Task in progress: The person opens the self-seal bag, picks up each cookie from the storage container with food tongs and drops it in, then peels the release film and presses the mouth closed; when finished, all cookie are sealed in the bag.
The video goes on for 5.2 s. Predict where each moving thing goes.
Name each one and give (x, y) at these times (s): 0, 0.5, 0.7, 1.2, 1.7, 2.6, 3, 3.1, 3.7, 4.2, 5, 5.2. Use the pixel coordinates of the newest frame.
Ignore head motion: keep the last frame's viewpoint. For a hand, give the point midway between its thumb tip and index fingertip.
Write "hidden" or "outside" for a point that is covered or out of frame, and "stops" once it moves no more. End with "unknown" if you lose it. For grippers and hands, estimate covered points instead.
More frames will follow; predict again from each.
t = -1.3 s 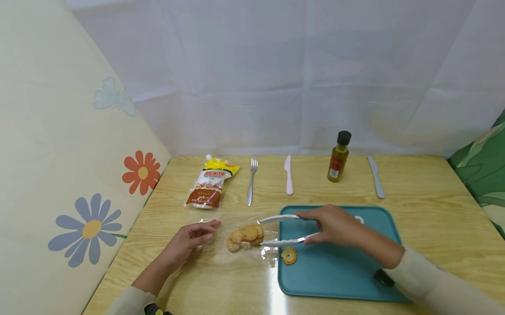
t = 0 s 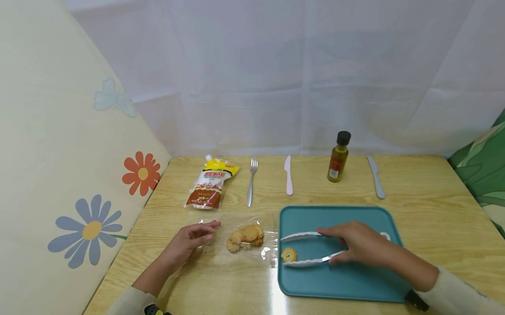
white-tipped food tongs: (325, 247) (326, 247) (327, 247) (326, 247) (325, 246) (315, 230) (298, 224) (294, 224) (278, 225) (276, 225) (301, 224) (311, 224)
round butter cookie: (289, 255) (289, 255) (290, 254) (291, 254) (290, 252) (280, 236) (264, 229) (260, 229) (244, 231) stops
right hand: (304, 244) (306, 245) (307, 244) (306, 246) (305, 244) (295, 230) (279, 224) (275, 223) (259, 224) (257, 224) (284, 222) (293, 222)

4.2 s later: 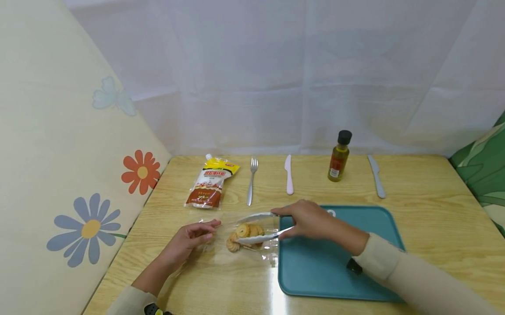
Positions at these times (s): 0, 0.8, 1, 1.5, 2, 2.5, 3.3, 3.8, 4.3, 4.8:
white-tipped food tongs: (277, 225) (302, 223) (312, 223) (343, 226) (378, 233) (419, 236) (461, 246) (462, 248) (465, 250) (468, 254)
right hand: (258, 224) (285, 221) (293, 222) (322, 224) (357, 230) (397, 227) (442, 235) (446, 237) (439, 243) (436, 221)

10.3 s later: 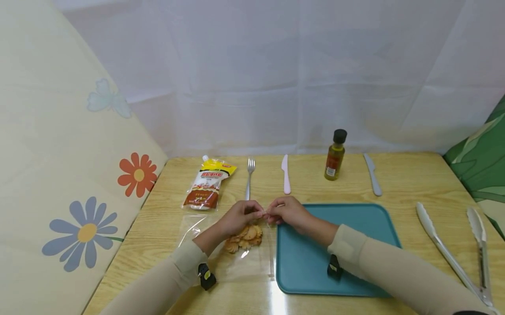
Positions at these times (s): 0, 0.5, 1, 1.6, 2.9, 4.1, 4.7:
thin translucent release film strip: (270, 245) (269, 247) (272, 246) (277, 240) (299, 215) (404, 225) (428, 238)
right hand: (251, 211) (253, 211) (257, 211) (270, 207) (311, 186) (378, 193) (400, 210)

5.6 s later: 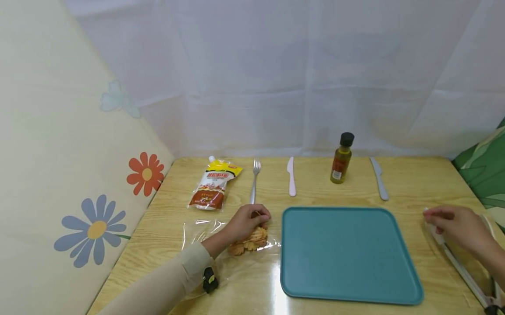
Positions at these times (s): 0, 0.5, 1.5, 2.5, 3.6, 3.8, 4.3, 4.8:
clear self-seal bag with cookies: (239, 246) (239, 246) (239, 246) (238, 245) (253, 228) (254, 220) (252, 209) (252, 205)
left hand: (253, 218) (254, 217) (253, 216) (246, 207) (217, 182) (211, 178) (190, 168) (188, 172)
right hand: (404, 212) (406, 211) (305, 231) (252, 253) (269, 205) (269, 198) (267, 178) (265, 176)

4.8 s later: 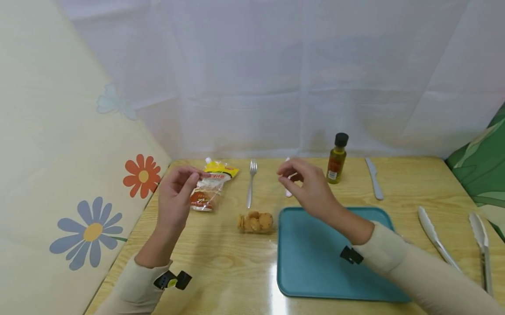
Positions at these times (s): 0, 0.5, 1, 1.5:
right hand: (261, 176) (267, 163) (266, 170) (267, 171)

